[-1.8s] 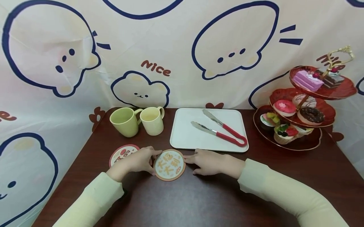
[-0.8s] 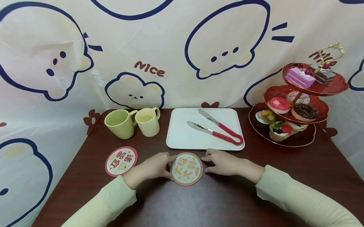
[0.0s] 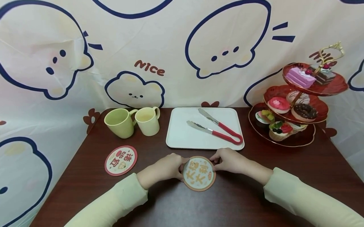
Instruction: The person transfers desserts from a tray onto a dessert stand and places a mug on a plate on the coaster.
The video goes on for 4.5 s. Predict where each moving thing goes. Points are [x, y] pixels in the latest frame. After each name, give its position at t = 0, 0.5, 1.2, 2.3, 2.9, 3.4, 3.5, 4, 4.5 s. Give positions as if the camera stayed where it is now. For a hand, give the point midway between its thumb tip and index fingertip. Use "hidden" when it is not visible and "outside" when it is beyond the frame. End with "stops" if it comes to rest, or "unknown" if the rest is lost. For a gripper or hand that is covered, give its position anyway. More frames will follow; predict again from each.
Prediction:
orange-rimmed round coaster: [199, 173] [204, 174] [211, 173] [233, 174] [242, 172] [252, 173] [254, 173] [267, 174] [280, 175]
left hand: [184, 171] [188, 171] [197, 170] [206, 167] [186, 150] [163, 137] [158, 134] [146, 130] [142, 129]
right hand: [207, 165] [211, 165] [216, 163] [236, 163] [247, 163] [260, 163] [262, 164] [275, 165] [289, 167]

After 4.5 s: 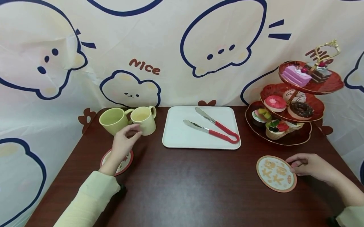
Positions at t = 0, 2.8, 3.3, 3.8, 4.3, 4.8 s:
orange-rimmed round coaster: [276, 174] hidden [311, 172] stops
pale yellow mug: [143, 120] [143, 120] [143, 121] [144, 122] [144, 123] [147, 127]
left hand: [137, 128] [139, 116] [139, 116] [140, 117] [140, 118] [141, 121]

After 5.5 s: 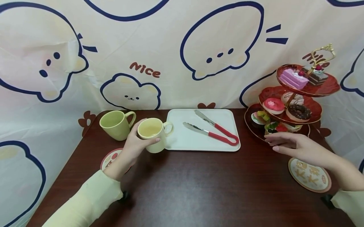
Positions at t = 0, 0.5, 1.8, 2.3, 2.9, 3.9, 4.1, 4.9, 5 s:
pale yellow mug: [153, 134] [161, 139] [188, 145] [197, 148] [204, 150] [206, 151] [210, 150] [236, 149] [241, 149]
left hand: [148, 129] [158, 134] [185, 139] [194, 142] [201, 145] [199, 145] [196, 146] [170, 145] [164, 144]
right hand: [267, 142] [256, 143] [232, 145] [225, 146] [220, 151] [222, 155] [226, 154] [254, 151] [259, 151]

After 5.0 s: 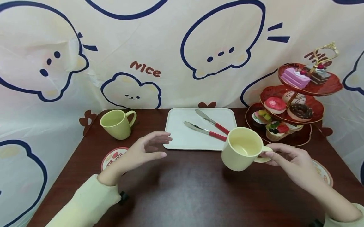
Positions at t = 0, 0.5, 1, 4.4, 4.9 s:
pale yellow mug: [242, 148] [271, 143] [289, 142] [318, 163] [318, 164]
red-rimmed round coaster: [115, 159] [115, 159] [115, 159] [121, 163] [131, 162]
left hand: [164, 144] [140, 143] [132, 146] [115, 157] [123, 157]
right hand: [260, 150] [289, 148] [311, 150] [341, 171] unknown

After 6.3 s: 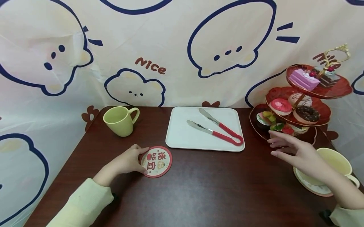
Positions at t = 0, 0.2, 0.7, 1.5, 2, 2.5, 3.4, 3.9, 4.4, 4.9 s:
red-rimmed round coaster: [156, 162] [158, 162] [161, 163] [170, 165] [176, 167] [180, 168] [202, 172] [210, 175] [219, 176] [224, 176]
left hand: [145, 160] [146, 161] [149, 163] [156, 163] [162, 165] [166, 166] [187, 170] [196, 172] [203, 172] [205, 168]
right hand: [267, 143] [253, 144] [227, 154] [200, 164] [194, 166] [196, 165] [207, 164] [212, 164] [219, 164] [226, 164]

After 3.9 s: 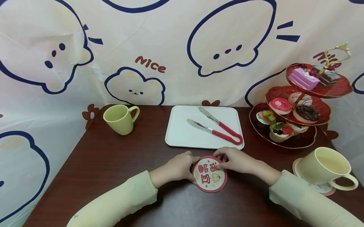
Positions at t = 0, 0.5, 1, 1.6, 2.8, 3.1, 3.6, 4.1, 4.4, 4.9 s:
red-rimmed round coaster: [209, 174] [218, 175] [223, 175] [234, 173] [252, 171] [254, 170] [258, 168] [261, 168] stops
left hand: [195, 170] [202, 170] [204, 166] [184, 153] [122, 124] [102, 119] [106, 121] [114, 117] stops
right hand: [211, 162] [219, 162] [225, 163] [239, 163] [257, 163] [261, 163] [266, 161] [268, 160] stops

